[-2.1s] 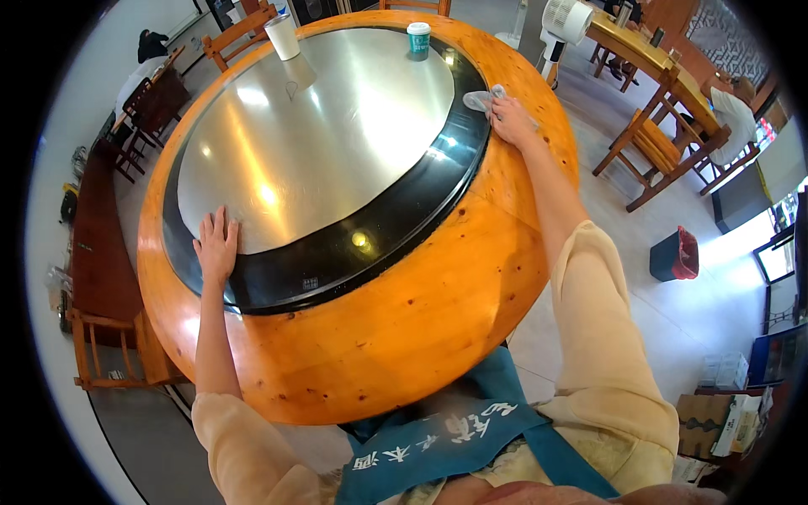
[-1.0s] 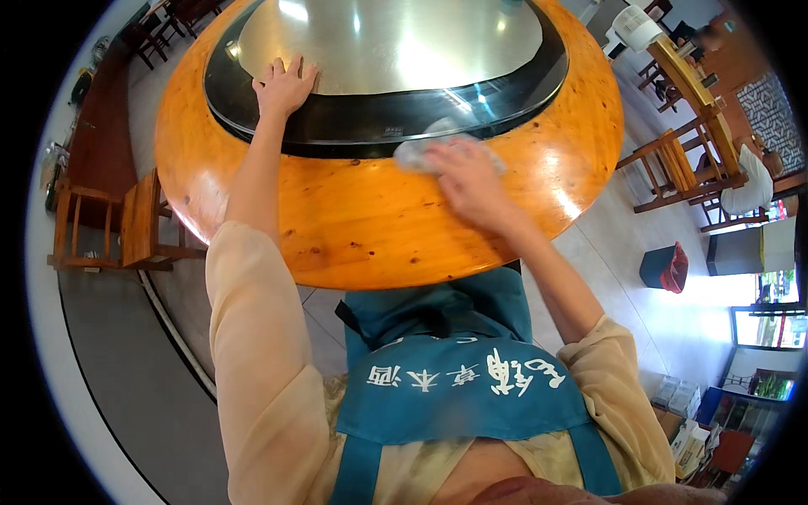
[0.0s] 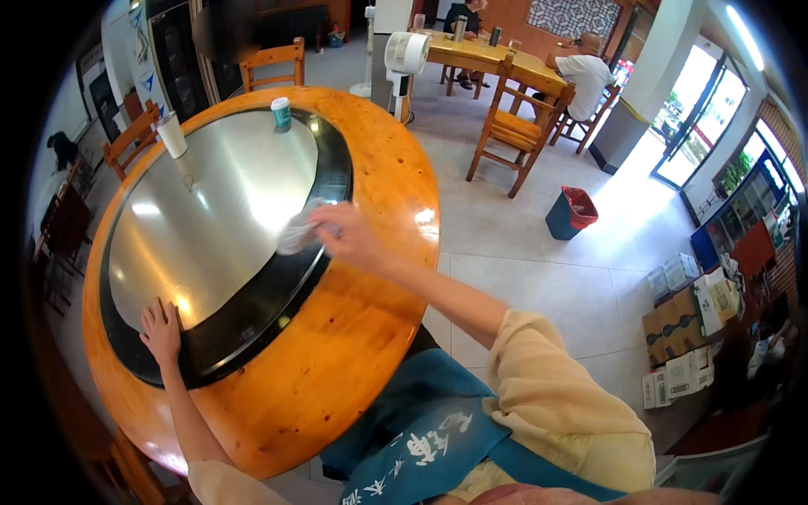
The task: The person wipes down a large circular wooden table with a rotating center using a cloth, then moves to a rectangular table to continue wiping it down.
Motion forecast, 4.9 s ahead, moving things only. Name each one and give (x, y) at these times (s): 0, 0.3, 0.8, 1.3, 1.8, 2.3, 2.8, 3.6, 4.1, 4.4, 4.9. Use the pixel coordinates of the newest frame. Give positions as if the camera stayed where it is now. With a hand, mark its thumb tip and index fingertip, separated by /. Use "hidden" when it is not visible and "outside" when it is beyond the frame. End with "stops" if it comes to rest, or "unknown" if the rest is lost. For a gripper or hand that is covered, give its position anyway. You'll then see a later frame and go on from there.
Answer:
grey cleaning cloth: (303, 231) (245, 271) (288, 177) (316, 129) (276, 144) (197, 298) (305, 183) (258, 260) (265, 240) (278, 230) (228, 228)
left hand: (170, 308)/(154, 299) (167, 305)/(151, 294) (167, 311)/(151, 302) (169, 314)/(152, 304) (173, 297)/(156, 287) (165, 309)/(153, 296) (171, 306)/(153, 297) (188, 299)/(166, 288) (231, 263)/(217, 249) (280, 234)/(256, 208) (262, 216)/(247, 198)
right hand: (321, 233)/(314, 226) (247, 302)/(237, 280) (291, 189)/(289, 172) (313, 138)/(317, 125) (269, 153)/(269, 143) (206, 325)/(196, 319) (293, 203)/(290, 188) (257, 292)/(244, 276) (256, 288)/(236, 247) (283, 212)/(291, 176) (336, 167)/(348, 154)

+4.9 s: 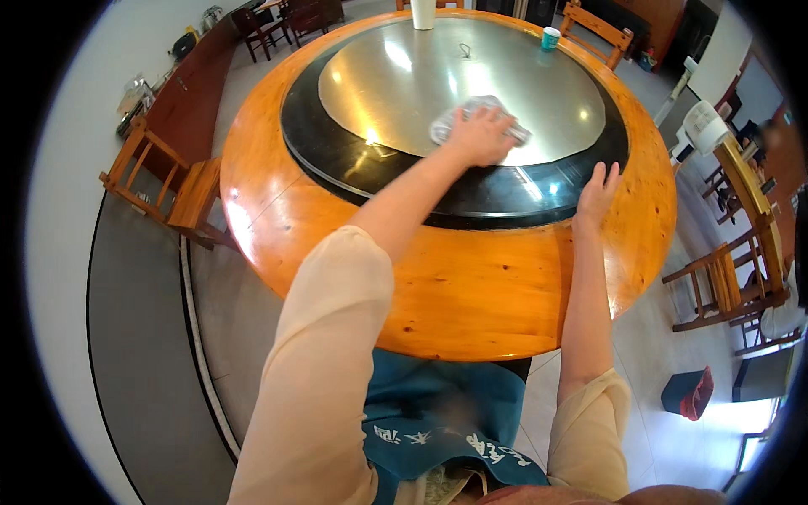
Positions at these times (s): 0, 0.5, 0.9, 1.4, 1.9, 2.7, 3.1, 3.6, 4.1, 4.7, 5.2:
grey cleaning cloth: (475, 124) (326, 120) (460, 195) (270, 176) (266, 176) (446, 248) (297, 194) (279, 195) (387, 224) (341, 214) (259, 172)
left hand: (513, 142)/(510, 117) (352, 124)/(332, 104) (484, 225)/(489, 183) (281, 182)/(273, 168) (273, 187)/(261, 172) (416, 281)/(446, 252) (293, 225)/(281, 207) (275, 213)/(268, 193) (374, 249)/(382, 215) (345, 238)/(340, 219) (265, 178)/(263, 167)
right hand: (601, 163)/(614, 163) (596, 160)/(613, 163) (599, 163)/(618, 165) (594, 166)/(615, 170) (569, 163)/(593, 169) unknown

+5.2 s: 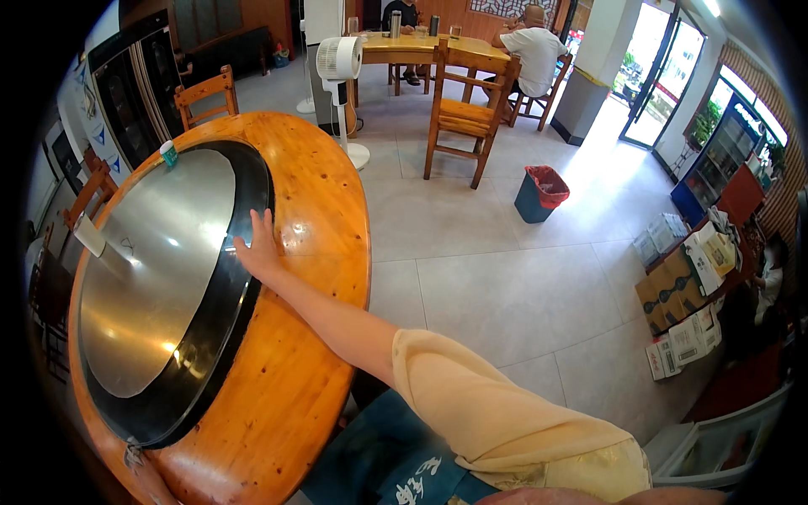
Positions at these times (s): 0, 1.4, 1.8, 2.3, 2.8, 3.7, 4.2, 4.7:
grey cleaning cloth: (134, 453) (133, 439) (122, 442) (118, 438) (115, 435) (117, 428) hidden hidden
left hand: (140, 453)/(132, 448) (140, 448)/(130, 440) (123, 442)/(114, 437) unknown

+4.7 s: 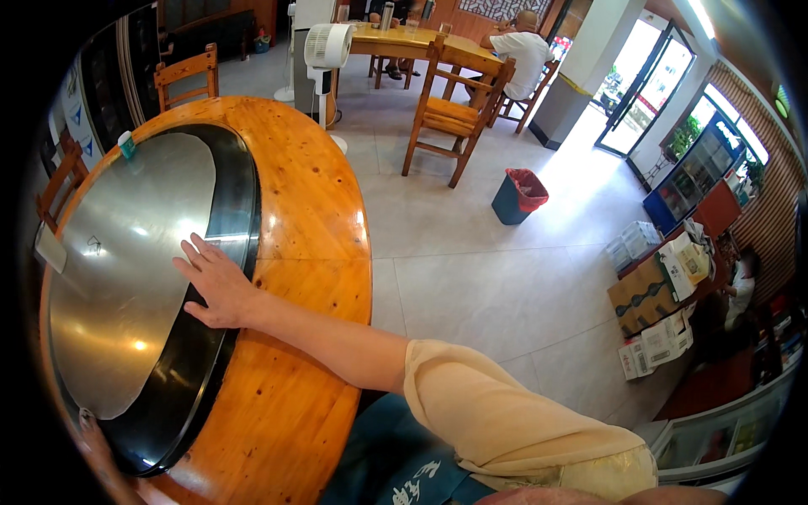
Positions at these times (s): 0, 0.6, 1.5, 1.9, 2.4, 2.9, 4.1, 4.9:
grey cleaning cloth: hidden (110, 423) (179, 406) (115, 430) hidden hidden (123, 433) (148, 432)
right hand: (192, 308)/(179, 259) (188, 304)/(179, 258) (212, 269)/(200, 230) (217, 270)/(206, 234) (218, 271)/(205, 237) (215, 267)/(204, 234) (213, 265)/(205, 237) (204, 295)/(196, 261)

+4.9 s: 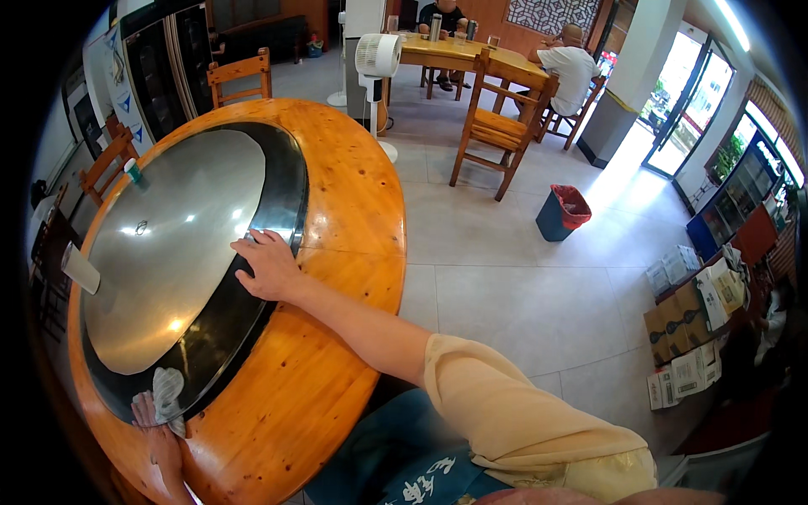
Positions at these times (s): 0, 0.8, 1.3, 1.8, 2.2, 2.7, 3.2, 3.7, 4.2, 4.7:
grey cleaning cloth: (167, 396) hidden hidden (114, 391) (140, 400) (236, 371) (184, 417) (104, 393) (178, 329) (152, 319)
right hand: (242, 275)/(237, 245) (245, 271)/(239, 243) (245, 271)/(240, 243) (240, 272)/(236, 246) (236, 272)/(233, 248) (240, 271)/(237, 247) (238, 273)/(234, 249) (239, 272)/(236, 248) (240, 269)/(236, 246) (254, 262)/(247, 241)

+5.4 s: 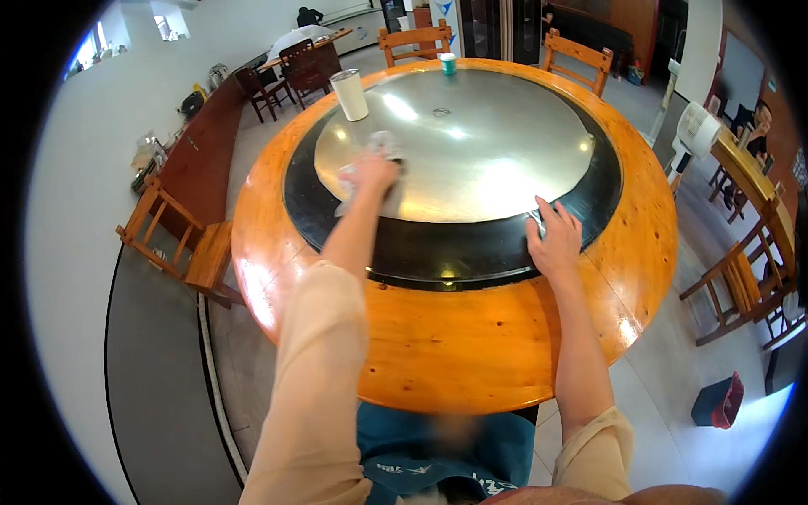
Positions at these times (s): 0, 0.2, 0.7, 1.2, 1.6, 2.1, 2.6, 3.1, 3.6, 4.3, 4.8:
grey cleaning cloth: (375, 174) (459, 173) (464, 221) (314, 187) (428, 219) (489, 263) (333, 219) (326, 169) (456, 160) (479, 241) (311, 195)
left hand: (395, 167)/(382, 144) (482, 180)/(481, 153) (465, 245)/(487, 207) (316, 206)/(305, 183) (413, 242)/(426, 203) (473, 276)/(501, 240) (326, 248)/(318, 215) (340, 189)/(325, 170) (474, 178)/(454, 148) (463, 267)/(483, 233) (308, 223)/(305, 197)
right hand: (530, 221)/(538, 199) (540, 208)/(559, 185) (555, 211)/(573, 187) (530, 210)/(555, 189) (529, 205)/(553, 185) (530, 207)/(551, 185) (524, 212)/(546, 189) (515, 208)/(540, 184) (531, 203)/(561, 183) (544, 205)/(571, 184) (540, 202)/(567, 180)

